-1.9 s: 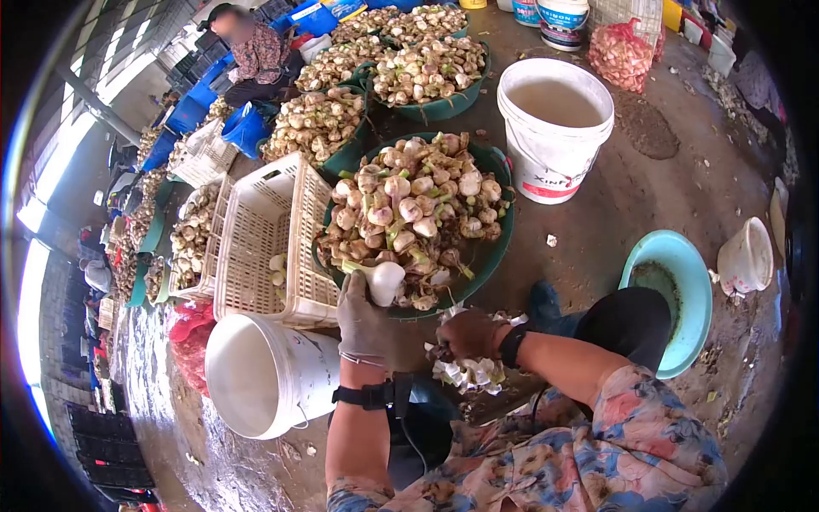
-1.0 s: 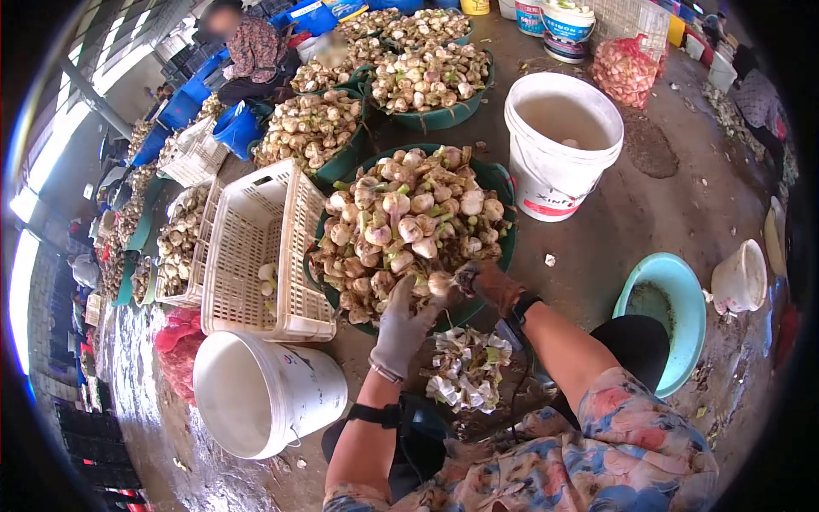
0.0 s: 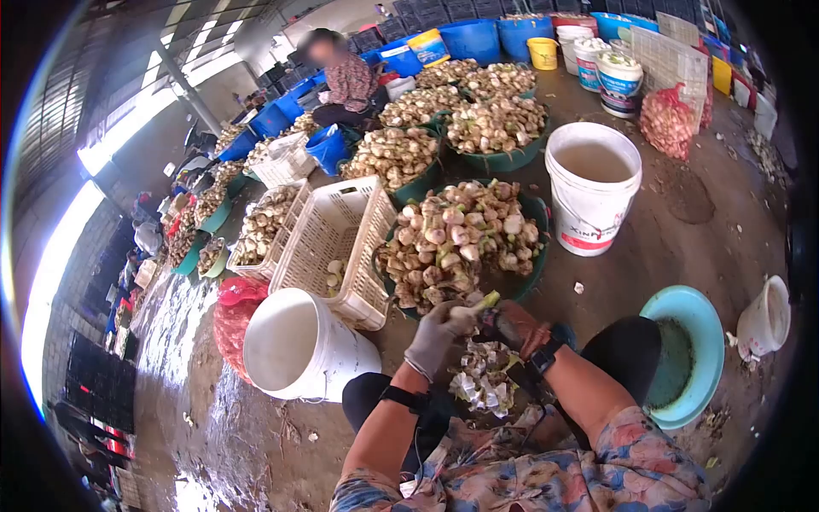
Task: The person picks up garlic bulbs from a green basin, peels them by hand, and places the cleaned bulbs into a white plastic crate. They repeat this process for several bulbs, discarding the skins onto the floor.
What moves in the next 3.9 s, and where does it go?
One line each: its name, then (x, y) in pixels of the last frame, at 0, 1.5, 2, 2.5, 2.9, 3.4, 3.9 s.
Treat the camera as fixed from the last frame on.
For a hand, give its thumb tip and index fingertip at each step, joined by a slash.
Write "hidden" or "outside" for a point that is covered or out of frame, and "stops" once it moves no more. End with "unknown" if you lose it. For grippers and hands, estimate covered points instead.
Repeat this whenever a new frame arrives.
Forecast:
garlic bulb with green stem: (462, 316) (450, 292) (428, 271) (391, 258) (399, 262) hidden hidden
small dark peeling knife: (488, 320) hidden (447, 279) (450, 295) (456, 290) (464, 283) (474, 275)
left hand: (466, 318)/(466, 306) (439, 276)/(453, 274) (412, 256)/(427, 253) (378, 250)/(389, 245) (380, 252)/(392, 248) (317, 250)/(327, 242) (467, 294)/(452, 266)
right hand: (484, 308)/(480, 311) (475, 311)/(474, 313) (443, 270)/(443, 263) (444, 297)/(444, 293) (429, 297)/(420, 275) (466, 278)/(461, 265) (468, 269)/(461, 269)

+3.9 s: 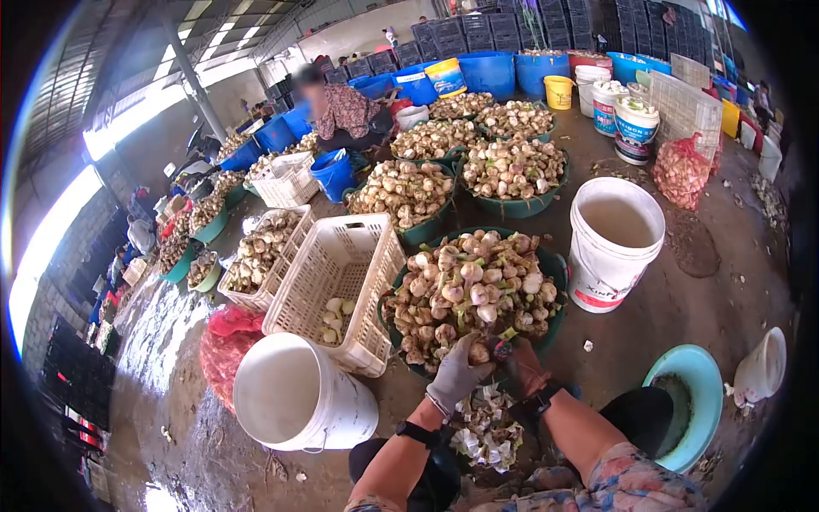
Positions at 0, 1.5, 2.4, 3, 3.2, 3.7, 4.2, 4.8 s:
garlic bulb with green stem: (480, 352) (500, 385) (432, 349) hidden hidden hidden hidden hidden
garlic bulb with green stem: hidden hidden hidden (479, 326) (487, 345) (500, 377) (515, 396) (502, 378)
small dark peeling knife: (500, 348) (525, 399) (478, 420) (496, 372) (500, 359) (508, 366) (517, 381) hidden
left hand: (491, 367)/(476, 336) (496, 387)/(498, 372) (417, 338)/(429, 335) (445, 325)/(452, 320) (477, 349)/(476, 348) (497, 391)/(486, 357) (503, 400)/(496, 371) (470, 364)/(456, 349)
right hand: (496, 343)/(487, 340) (523, 392)/(508, 380) (482, 419)/(476, 409) (491, 361)/(492, 357) (489, 356)/(489, 349) (500, 361)/(493, 358) (510, 384)/(506, 387) (504, 379)/(498, 367)

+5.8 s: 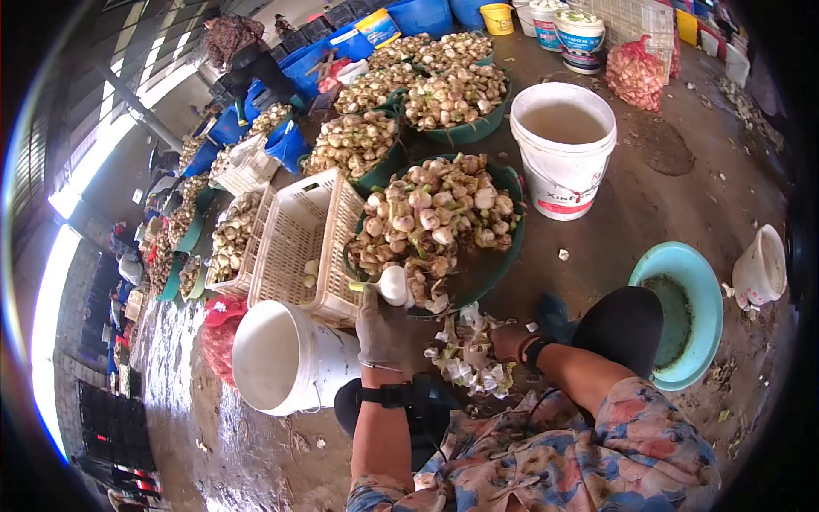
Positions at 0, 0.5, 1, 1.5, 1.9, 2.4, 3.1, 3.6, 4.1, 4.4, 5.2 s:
garlic bulb with green stem: (394, 285) (420, 279) hidden hidden hidden hidden hidden hidden hidden hidden hidden
garlic bulb with green stem: hidden hidden hidden (435, 274) (437, 289) (440, 295) (448, 298) (443, 293) (452, 311) (443, 303) (427, 287)
small dark peeling knife: hidden (439, 286) (445, 275) (451, 266) (459, 286) (464, 288) (474, 301) (473, 302) (478, 306) (471, 307) (448, 309)
left hand: (372, 291)/(391, 274) (397, 276)/(409, 269) (380, 257)/(387, 254) (443, 287)/(421, 255) (452, 300)/(436, 276) (459, 313)/(440, 280) (443, 298)/(450, 292) (419, 272)/(431, 278) (443, 300)/(445, 291) (417, 285)/(436, 276) (412, 274)/(432, 269)
right hand: (496, 354)/(492, 340) (430, 286)/(426, 267) (426, 264)/(427, 259) (443, 262)/(436, 262) (447, 280)/(443, 282) (453, 285)/(449, 291) (466, 297)/(458, 283) (465, 298)/(459, 295) (469, 304)/(459, 293) (490, 335)/(491, 331) (440, 310)/(433, 310)

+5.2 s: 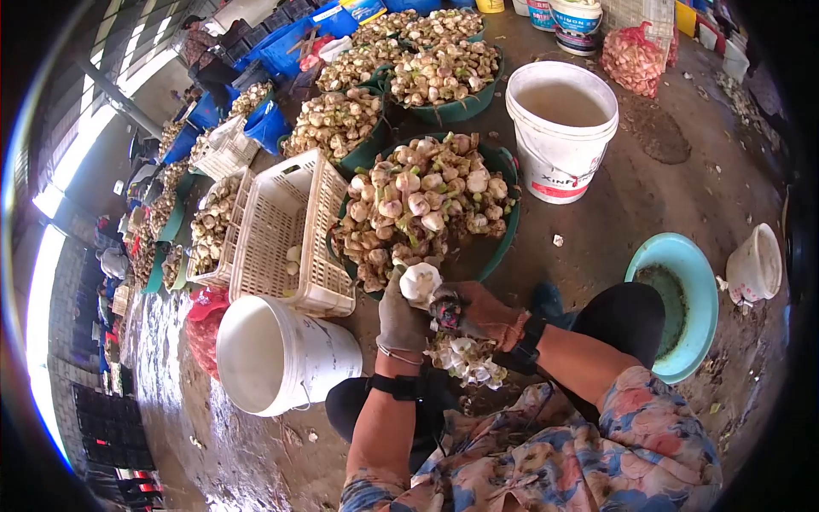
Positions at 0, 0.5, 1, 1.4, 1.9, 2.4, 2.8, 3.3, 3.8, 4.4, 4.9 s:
garlic bulb with green stem: (420, 283) (422, 270) (280, 241) hidden hidden hidden hidden hidden hidden hidden hidden
pinkish garlic bulb with dry stem: hidden hidden hidden (432, 294) (437, 283) (446, 297) stops
small dark peeling knife: (444, 308) (443, 298) (451, 291) (453, 285) (456, 277) (468, 291) (475, 297) (473, 299) (475, 311) (480, 299) (475, 307)
left hand: (403, 269)/(424, 263) (397, 255)/(420, 253) (278, 252)/(295, 242) (369, 246)/(375, 243) (442, 298)/(427, 269) (456, 313)/(437, 280) (461, 320)/(444, 286) (462, 319)/(449, 292) (437, 301)/(442, 297) (447, 291)/(452, 287) (427, 285)/(457, 294)
right hand: (435, 310)/(427, 310) (434, 284)/(425, 286) (447, 289)/(449, 289) (438, 280)/(437, 286) (448, 273)/(438, 278) (462, 292)/(462, 303) (469, 302)/(462, 304) (467, 310)/(463, 310) (466, 302)/(457, 302) (470, 295)/(458, 293) (471, 307)/(460, 286)

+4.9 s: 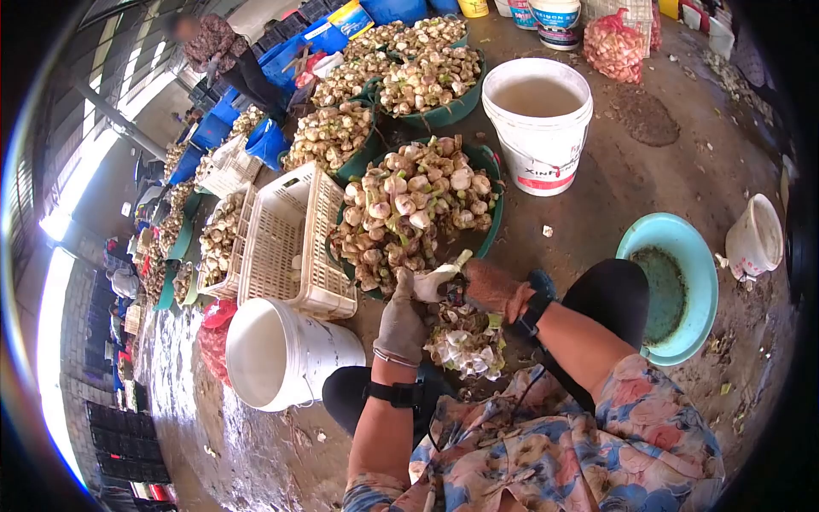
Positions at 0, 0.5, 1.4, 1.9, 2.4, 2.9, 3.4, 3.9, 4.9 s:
pinkish garlic bulb with dry stem: (426, 285) (419, 285) (420, 291) (429, 295) (385, 297) (348, 297) (273, 252) hidden hidden
garlic bulb with green stem: hidden hidden hidden hidden hidden hidden hidden (395, 267) (414, 297)
small dark peeling knife: (453, 291) (453, 288) (449, 290) (442, 292) (435, 294) (428, 302) (423, 283) (419, 258) (442, 297)
left hand: (403, 270)/(434, 278) (403, 269)/(400, 268) (414, 283)/(424, 274) (407, 281)/(424, 283) (415, 299)/(414, 289) (328, 281)/(346, 276) (247, 256)/(266, 246) (401, 280)/(387, 248) (403, 298)/(413, 285)
right hand: (449, 291)/(438, 272) (444, 286)/(432, 276) (438, 286)/(433, 287) (464, 336)/(456, 334) (452, 291)/(434, 277) (454, 302)/(446, 285) (432, 292)/(434, 287) (414, 253)/(406, 257) (431, 298)/(424, 286)

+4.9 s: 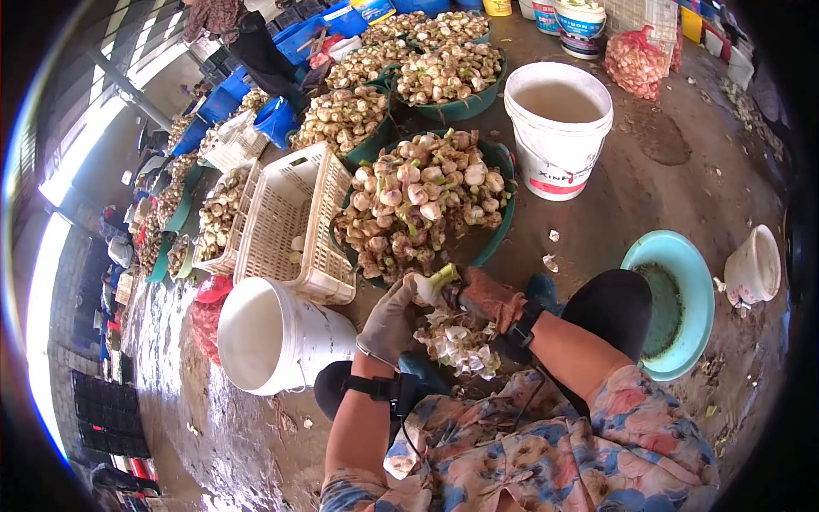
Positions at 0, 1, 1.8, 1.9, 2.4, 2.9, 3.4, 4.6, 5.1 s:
garlic bulb with green stem: (425, 289) (406, 273) (275, 220) hidden hidden hidden hidden hidden hidden
garlic bulb with short stem: hidden hidden hidden hidden (411, 241) (422, 274) (433, 281) stops
small dark peeling knife: (453, 292) hidden hidden hidden hidden (449, 264) (459, 278) (453, 301) (457, 306)
left hand: (415, 290)/(424, 277) (383, 262)/(402, 252) (313, 225)/(321, 227) (341, 216)/(353, 215) (407, 255)/(399, 232) (436, 289)/(418, 259) (425, 278)/(440, 281) (416, 262)/(436, 274) (436, 280)/(437, 269)
right hand: (442, 292)/(435, 279) (478, 341)/(467, 331) (429, 280)/(435, 279) (422, 276)/(425, 272) (430, 219)/(416, 231) (443, 258)/(436, 265) (449, 279)/(452, 274) (441, 294)/(428, 285) (443, 307)/(432, 302)

